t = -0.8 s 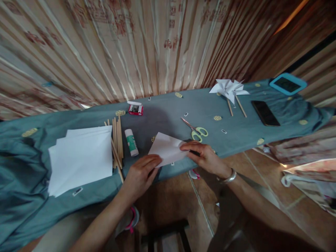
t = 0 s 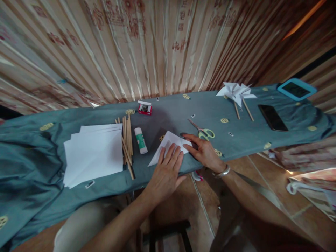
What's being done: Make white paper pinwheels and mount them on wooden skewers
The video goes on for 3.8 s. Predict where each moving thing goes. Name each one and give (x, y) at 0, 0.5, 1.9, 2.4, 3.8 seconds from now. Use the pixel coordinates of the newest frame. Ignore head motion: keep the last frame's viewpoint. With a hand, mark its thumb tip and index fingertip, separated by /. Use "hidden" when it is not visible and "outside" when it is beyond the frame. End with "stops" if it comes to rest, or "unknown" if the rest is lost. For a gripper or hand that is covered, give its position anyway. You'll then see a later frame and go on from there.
square white paper sheet: (170, 146) (169, 148) (170, 147) (169, 147) (183, 149)
left hand: (186, 176)/(184, 154) (182, 176)/(179, 154) (176, 175)/(176, 156) (177, 175)/(178, 157) (177, 172)/(180, 156)
right hand: (185, 145)/(181, 136) (184, 147)/(179, 141) (189, 150)/(186, 139) (189, 157)/(180, 154) (202, 148)/(192, 143)

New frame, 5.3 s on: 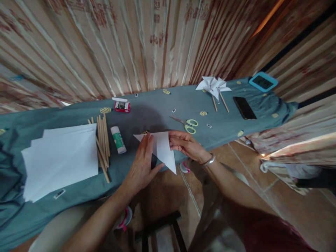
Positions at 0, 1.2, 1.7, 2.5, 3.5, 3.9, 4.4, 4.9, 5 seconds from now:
square white paper sheet: (161, 146) (155, 144) (154, 145) (150, 147) stops
left hand: (164, 162)/(153, 137) (147, 163)/(150, 160) (143, 162)/(142, 145) (163, 177)/(164, 158) (163, 177)/(163, 157) (162, 175)/(164, 157) (162, 176)/(163, 156) (164, 177)/(163, 157) (164, 178)/(163, 157)
right hand: (170, 139)/(164, 136) (172, 151)/(168, 152) (163, 141)/(161, 137) (159, 138)/(156, 133) (159, 137)/(156, 131) (159, 137)/(156, 131) (157, 139)/(155, 132) (156, 143)/(155, 134) (157, 146)/(156, 134)

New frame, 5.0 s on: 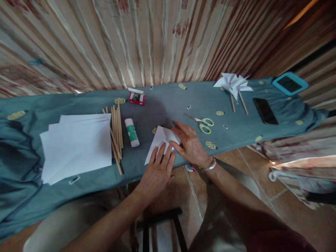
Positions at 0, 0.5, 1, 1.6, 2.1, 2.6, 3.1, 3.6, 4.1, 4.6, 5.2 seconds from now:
square white paper sheet: (161, 141) (163, 140) (164, 140) (166, 140) (164, 142) (165, 142) (165, 141) (169, 134) (173, 141) (172, 146) (157, 125)
left hand: (174, 175)/(174, 153) (174, 175)/(175, 152) (173, 172)/(174, 153) (165, 166)/(169, 152) (141, 181)/(148, 167) (151, 167)/(149, 147) (154, 154)/(153, 134) (155, 148)/(162, 141) (169, 158)/(165, 148) (163, 153)/(164, 146) (145, 134)/(146, 122)
right hand: (171, 142)/(170, 130) (175, 145)/(178, 126) (191, 140)/(184, 130) (183, 150)/(173, 148) (183, 150)/(173, 149) (174, 142)/(177, 125) (174, 139)/(171, 126) (179, 143)/(175, 135) (184, 153)/(179, 153) (181, 150)/(179, 135) (206, 128)/(201, 122)

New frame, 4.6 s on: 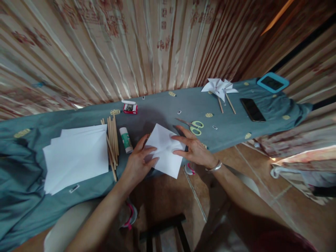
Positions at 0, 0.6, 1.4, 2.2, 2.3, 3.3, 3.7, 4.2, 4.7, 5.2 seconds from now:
square white paper sheet: (164, 150) (148, 132) (148, 131) (139, 123) (131, 120) (127, 116) (126, 116) (129, 117) stops
green-handled scissors: (190, 125) (190, 127) (170, 124) (163, 121) (163, 125) (155, 151) stops
left hand: (156, 157)/(157, 150) (138, 141)/(138, 130) (138, 136)/(118, 116) (126, 128)/(125, 125) (118, 126)/(117, 122) (113, 123)/(109, 117) (114, 123)/(110, 117) (116, 123)/(114, 120) (121, 126)/(117, 122) (118, 125)/(114, 119)
right hand: (173, 154)/(171, 139) (196, 131)/(192, 126) (163, 130)/(163, 126) (156, 125)/(157, 125) (157, 129)/(156, 129) (154, 165)/(149, 160) (154, 164)/(149, 160) (153, 163)/(150, 163) (154, 165)/(149, 159) (154, 166)/(148, 159)

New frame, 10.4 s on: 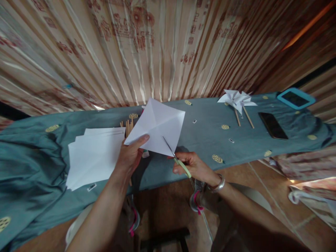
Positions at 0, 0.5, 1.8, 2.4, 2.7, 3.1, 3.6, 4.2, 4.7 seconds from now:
square white paper sheet: (157, 127) (158, 128) (161, 129) (162, 129) (162, 129) (162, 129) (153, 125) (172, 147) (179, 128)
green-handled scissors: (176, 157) (176, 157) (176, 156) (176, 157) (177, 157) (177, 157) (177, 161) (204, 137) (204, 131)
left hand: (151, 136)/(145, 128) (152, 136)/(147, 129) (156, 138)/(150, 132) (156, 139)/(150, 134) (157, 139)/(150, 134) (157, 139)/(150, 136) (144, 131)/(139, 124) (164, 145)/(157, 142) (166, 146)/(167, 141)
right hand: (171, 174)/(168, 165) (170, 173)/(169, 165) (169, 169)/(175, 168) (169, 170)/(176, 169) (169, 169)/(175, 168) (170, 168)/(174, 167) (176, 179)/(174, 171) (194, 150)/(194, 137) (191, 136)/(196, 132)

